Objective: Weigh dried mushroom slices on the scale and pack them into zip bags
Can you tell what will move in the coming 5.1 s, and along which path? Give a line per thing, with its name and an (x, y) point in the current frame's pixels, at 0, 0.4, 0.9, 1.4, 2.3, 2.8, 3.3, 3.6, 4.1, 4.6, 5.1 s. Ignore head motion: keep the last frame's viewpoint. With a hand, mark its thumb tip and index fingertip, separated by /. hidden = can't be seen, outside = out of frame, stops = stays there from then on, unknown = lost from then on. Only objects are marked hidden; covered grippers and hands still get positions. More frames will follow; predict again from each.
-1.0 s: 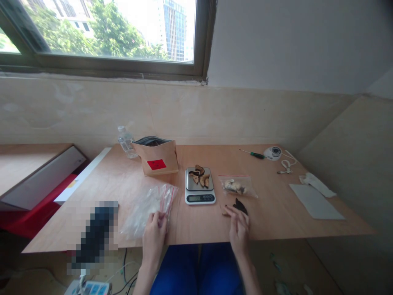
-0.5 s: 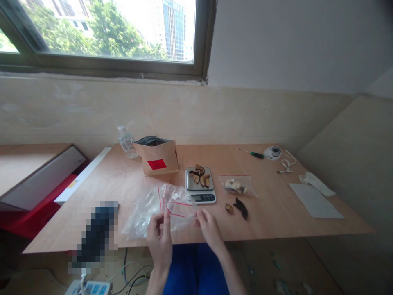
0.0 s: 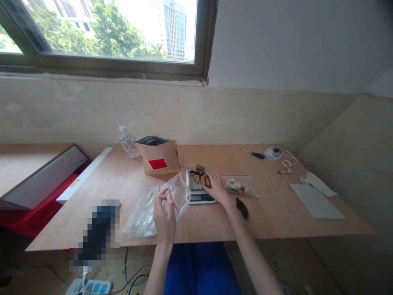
clear zip bag with red seal: (176, 195) (182, 194) hidden hidden (181, 196) (183, 195) (184, 194) (182, 195) (181, 195) (181, 192) (188, 205)
bunch of dried mushroom slices: (205, 180) (200, 178) hidden hidden hidden hidden (186, 198) (185, 198) (184, 199) (185, 195) (195, 210)
bunch of dried mushroom slices: (196, 176) (195, 176) (195, 176) (197, 174) (186, 188) (186, 190) (186, 192) (184, 192) (182, 194) (179, 191) (182, 207)
brown dried mushroom slice: (200, 168) (200, 168) (200, 168) (200, 168) (200, 168) (199, 171) (186, 171) (181, 181) (181, 188) hidden hidden
left hand: (169, 197)/(170, 200) (176, 193)/(178, 193) unknown
right hand: (203, 184)/(204, 173) (194, 185)/(197, 170) (195, 181)/(193, 172) (200, 179)/(196, 177) (184, 190)/(175, 179) (202, 173)/(198, 168) (194, 171)/(185, 171) (189, 181)/(182, 168) (189, 187)/(181, 183) (185, 213)/(198, 183) (205, 202)/(198, 201)

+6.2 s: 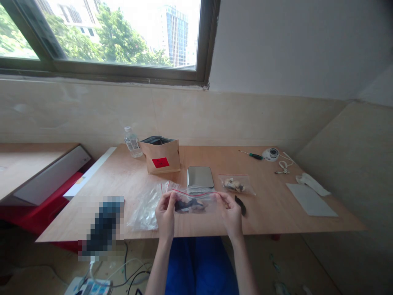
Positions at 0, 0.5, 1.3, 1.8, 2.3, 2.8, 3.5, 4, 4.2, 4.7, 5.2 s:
clear zip bag with red seal: (195, 202) (190, 203) (189, 202) (189, 206) (188, 205) (188, 208) (186, 207) (186, 205) (190, 205) (199, 198) (241, 181)
bunch of dried mushroom slices: (196, 205) hidden hidden (193, 208) (193, 210) (193, 211) (191, 209) (190, 207) (194, 207) (207, 199) (245, 185)
bunch of dried mushroom slices: (184, 205) hidden hidden (184, 208) (184, 210) (183, 211) (181, 211) (179, 209) (181, 209) (193, 203) (235, 184)
left hand: (174, 194)/(176, 196) (184, 200)/(184, 199) (181, 198)/(182, 197) (184, 200)/(184, 199) (184, 201)/(187, 199) (182, 200)/(182, 198) (179, 200)/(179, 198) (177, 198)/(177, 197) (179, 196)/(178, 196) (179, 188)/(187, 193) (185, 195)/(189, 193)
right hand: (218, 196)/(214, 196) (186, 197)/(186, 200) (191, 195)/(190, 200) (195, 194)/(192, 201) (191, 194)/(188, 201) (194, 193)/(191, 200) (195, 195)/(193, 196) (201, 193)/(199, 198) (206, 190)/(202, 197) (214, 189)/(211, 191) (252, 174)/(260, 171)

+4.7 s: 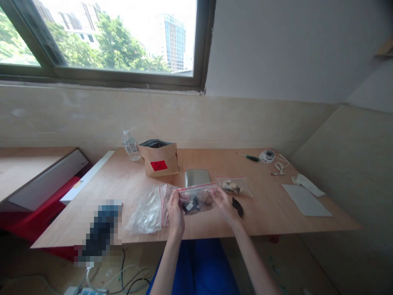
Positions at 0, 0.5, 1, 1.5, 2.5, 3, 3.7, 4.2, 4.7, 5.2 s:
clear zip bag with red seal: (196, 200) (237, 183) (230, 178) stops
brown paper pouch with red label: (160, 159) (160, 159) (160, 159) (160, 159) (160, 159) (163, 176) stops
bunch of dried mushroom slices: (204, 201) (242, 187) hidden hidden hidden hidden hidden hidden hidden hidden
bunch of dried mushroom slices: (190, 205) (232, 186) hidden hidden hidden hidden hidden hidden hidden hidden
small tan dried mushroom slice: (226, 208) (226, 208) (226, 208) (223, 203) (192, 177) stops
long dark dried mushroom slice: (238, 207) (238, 207) (238, 207) (235, 203) (202, 176) stops
golden dried mushroom slice: hidden hidden hidden hidden hidden hidden hidden (203, 180) (193, 181) (193, 181)
left hand: (177, 191)/(185, 195) (183, 197)/(187, 196) (214, 210)/(218, 206) (222, 207)/(226, 204) (150, 146)/(147, 141) (154, 180)/(156, 177) (156, 183)/(159, 179) (153, 183)/(156, 178) (157, 182)/(159, 178) (157, 184)/(159, 181)
right hand: (211, 190)/(208, 193) (248, 175)/(257, 173) (227, 174)/(232, 166) (232, 202)/(231, 198) (192, 198)/(184, 192) (162, 186)/(156, 186) (168, 190)/(163, 187) (199, 185)/(203, 178) (188, 191)/(183, 189) (158, 182)/(149, 177)

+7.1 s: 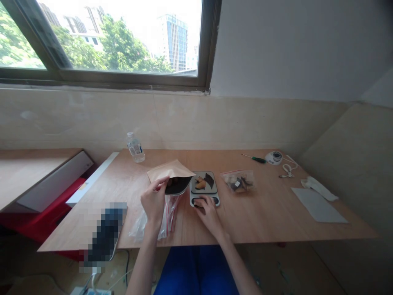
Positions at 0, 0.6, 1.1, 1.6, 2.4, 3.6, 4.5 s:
clear zip bag with red seal: hidden hidden hidden hidden hidden (163, 209) (178, 221)
brown paper pouch with red label: (171, 175) (171, 175) (171, 176) (169, 179) (168, 176) (163, 162) (163, 162)
pale dried mushroom slice with dark edge: (198, 202) (209, 185) stops
left hand: (166, 181)/(167, 177) (165, 182)/(166, 178) (165, 184)/(166, 180) (165, 190)/(166, 186) (158, 176)/(159, 172) (165, 210)/(165, 211) (182, 223)/(185, 220)
right hand: (198, 207)/(194, 201) (210, 187)/(203, 182) (187, 199)/(175, 193) (170, 185)/(165, 176) (200, 196)/(200, 189) (188, 231)/(177, 229) (184, 217)/(186, 217)

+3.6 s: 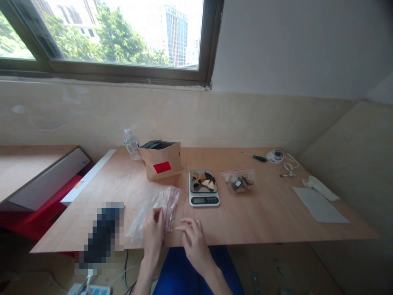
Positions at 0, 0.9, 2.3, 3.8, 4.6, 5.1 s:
clear zip bag with red seal: (161, 209) (177, 222) (184, 193) (186, 204) stops
long dark dried mushroom slice: (210, 178) (210, 178) (215, 182) (191, 201) stops
golden dried mushroom slice: (201, 179) (201, 179) (201, 179) (200, 183) (184, 198) (185, 200)
left hand: (164, 210)/(164, 211) (181, 224)/(184, 221) (178, 191)/(179, 193) (175, 203)/(177, 203) (172, 202)/(174, 203) (172, 203)/(173, 202)
right hand: (187, 232)/(176, 230) (183, 218)/(185, 218) (212, 183)/(213, 180) (198, 186)/(197, 179) (192, 179)/(189, 173) (192, 178)/(190, 176)

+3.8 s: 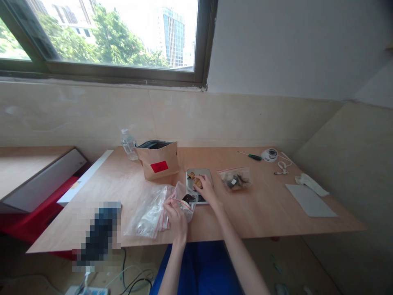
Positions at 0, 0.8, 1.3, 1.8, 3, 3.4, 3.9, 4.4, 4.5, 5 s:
clear zip bag with red seal: (183, 202) (183, 200) (181, 202) (184, 197) (198, 209) (199, 211) (202, 212) (202, 212) (202, 212) (195, 212)
golden dried mushroom slice: (197, 182) (181, 196) (182, 197) (188, 192) hidden hidden hidden hidden hidden hidden
left hand: (172, 201)/(174, 201) (170, 200)/(172, 201) (169, 201)/(171, 200) (169, 200)/(173, 200) (179, 203)/(180, 201) (181, 204)/(182, 202) (182, 208)/(183, 205) (182, 210)/(182, 207) (182, 210)/(183, 208) (183, 211)/(186, 209)
right hand: (195, 185)/(194, 177) (189, 177)/(186, 172) (189, 177)/(187, 175) (190, 203)/(198, 184) (212, 204)/(209, 202) (219, 203)/(215, 201) (222, 202)/(220, 201) (224, 204)/(220, 201) (216, 203)/(216, 194) (190, 204)/(189, 211)

